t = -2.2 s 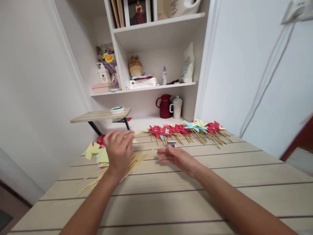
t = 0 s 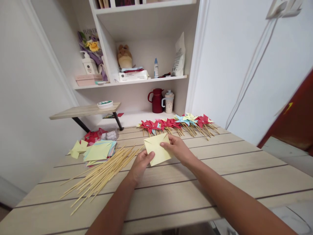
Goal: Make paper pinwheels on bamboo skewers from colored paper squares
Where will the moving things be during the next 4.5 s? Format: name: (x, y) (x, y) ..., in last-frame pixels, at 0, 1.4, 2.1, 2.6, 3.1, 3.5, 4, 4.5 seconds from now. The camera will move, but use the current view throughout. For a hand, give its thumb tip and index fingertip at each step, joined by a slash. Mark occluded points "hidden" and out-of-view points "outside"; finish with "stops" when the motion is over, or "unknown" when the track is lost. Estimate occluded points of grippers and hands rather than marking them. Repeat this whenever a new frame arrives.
yellow paper square (pinwheel): (157, 149) (153, 149) (141, 145) (144, 144) (148, 145) stops
left hand: (155, 152)/(159, 148) (152, 148)/(152, 143) (140, 143)/(141, 139) (143, 144)/(145, 139) (147, 146)/(150, 140) (150, 147)/(150, 140) (152, 149)/(150, 139) (153, 149)/(154, 151)
right hand: (160, 144)/(160, 143) (161, 139)/(159, 136) (154, 155)/(149, 145) (153, 152)/(151, 154) (154, 147)/(155, 152) stops

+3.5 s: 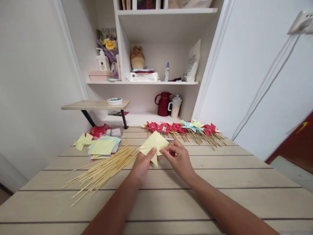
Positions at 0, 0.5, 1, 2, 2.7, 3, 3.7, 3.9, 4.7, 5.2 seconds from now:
yellow paper square (pinwheel): (155, 146) (155, 145) (155, 145) (156, 154) (162, 145) (162, 147) (157, 147) (154, 147) (151, 145) (155, 143)
left hand: (158, 148)/(157, 141) (159, 150)/(157, 140) (159, 150)/(161, 153) (157, 155)/(161, 154) (160, 150)/(161, 150) (160, 150)/(161, 152) (157, 149)/(156, 149) (153, 147)/(153, 149) (152, 146)/(153, 146) (155, 148)/(156, 149)
right hand: (161, 150)/(162, 154) (161, 150)/(161, 155) (161, 150)/(162, 154) (164, 152)/(161, 153) (164, 148)/(163, 147) (163, 149)/(162, 148) (163, 147)/(164, 150) (166, 145)/(165, 146) (157, 157)/(153, 158) (159, 152)/(160, 156)

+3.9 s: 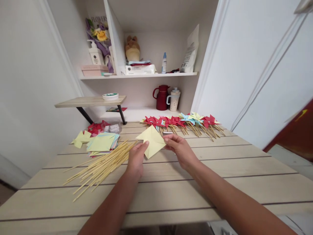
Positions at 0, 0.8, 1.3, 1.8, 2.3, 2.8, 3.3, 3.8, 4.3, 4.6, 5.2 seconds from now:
yellow paper square (pinwheel): (152, 141) (149, 140) (152, 137) (155, 136) (155, 136) (157, 141) (159, 146) (164, 140) (163, 142) (161, 144) (159, 146)
left hand: (151, 141)/(151, 143) (149, 141)/(151, 141) (153, 142)/(154, 143) (155, 143)/(156, 143) (154, 143)/(156, 144) (152, 143)/(154, 146) (156, 146)/(160, 147) (154, 139)/(159, 139) (163, 145)/(162, 143) (161, 144)/(159, 141) (159, 145)/(157, 145)
right hand: (164, 139)/(164, 139) (155, 151)/(151, 152) (157, 146)/(158, 149) (158, 145)/(160, 147) (157, 145)/(160, 148) (160, 144)/(162, 129) (161, 145)/(160, 146) (163, 141)/(162, 139) (161, 143)/(161, 140) (160, 145)/(159, 143) (158, 147)/(157, 145)

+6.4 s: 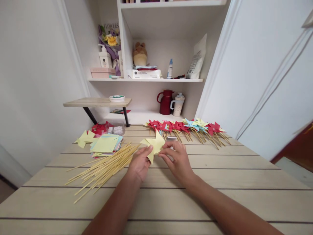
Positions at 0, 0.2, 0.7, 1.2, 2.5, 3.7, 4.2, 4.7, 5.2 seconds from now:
yellow paper square (pinwheel): (154, 145) (156, 145) (159, 146) (158, 146) (165, 151) (165, 148) (152, 144) (150, 144) (154, 144)
left hand: (155, 146)/(154, 145) (157, 146)/(156, 146) (160, 148)/(157, 148) (161, 148)/(159, 148) (164, 151)/(166, 150) (166, 148)/(164, 147) (151, 143)/(150, 143) (149, 143)/(148, 143) (156, 145)/(156, 146)
right hand: (161, 153)/(160, 155) (161, 152)/(162, 154) (163, 151)/(165, 155) (163, 150)/(164, 155) (167, 149)/(168, 152) (167, 149)/(167, 149) (169, 145)/(168, 140) (162, 156)/(157, 152) (162, 152)/(161, 154)

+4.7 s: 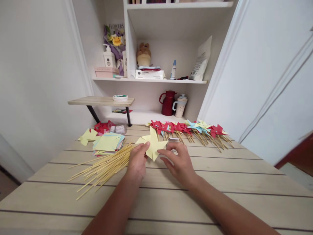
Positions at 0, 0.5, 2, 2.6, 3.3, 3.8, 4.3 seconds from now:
yellow paper square (pinwheel): (153, 144) (157, 144) (161, 148) (162, 147) (163, 149) (167, 149) (166, 152)
left hand: (152, 142)/(151, 143) (159, 145)/(158, 146) (165, 148)/(162, 151) (164, 147)/(162, 148) (167, 150)/(164, 153) (162, 151)/(152, 133) (163, 153)/(165, 151)
right hand: (165, 156)/(159, 152) (165, 153)/(163, 154) (167, 150)/(168, 153) (173, 142)/(168, 140) (165, 153)/(163, 151) (170, 151)/(170, 152) (169, 153)/(167, 152)

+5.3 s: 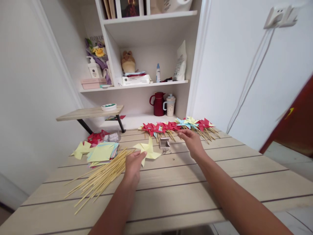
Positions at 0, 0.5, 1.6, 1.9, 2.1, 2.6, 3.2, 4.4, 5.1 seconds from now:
yellow paper square (pinwheel): (147, 151) (151, 146) (153, 148) (152, 147) (152, 147) (153, 148) (155, 149) stops
small metal pin: (174, 160) (174, 160) (175, 163) (176, 163) (175, 164) (181, 170) (183, 171) (182, 174) (179, 173)
left hand: (149, 152)/(144, 152) (153, 146)/(150, 147) (155, 149)/(152, 148) (154, 148)/(152, 147) (153, 149)/(151, 148) (153, 149)/(152, 147) (156, 150)/(152, 148) (156, 151)/(153, 148) (158, 151)/(156, 149)
right hand: (177, 133)/(177, 134) (172, 149)/(171, 148) (172, 158)/(173, 159) (175, 164)/(179, 164) (175, 165)/(179, 163) (179, 163)/(179, 165) (183, 168)/(182, 170) (184, 174)/(184, 173) (180, 171)/(180, 173)

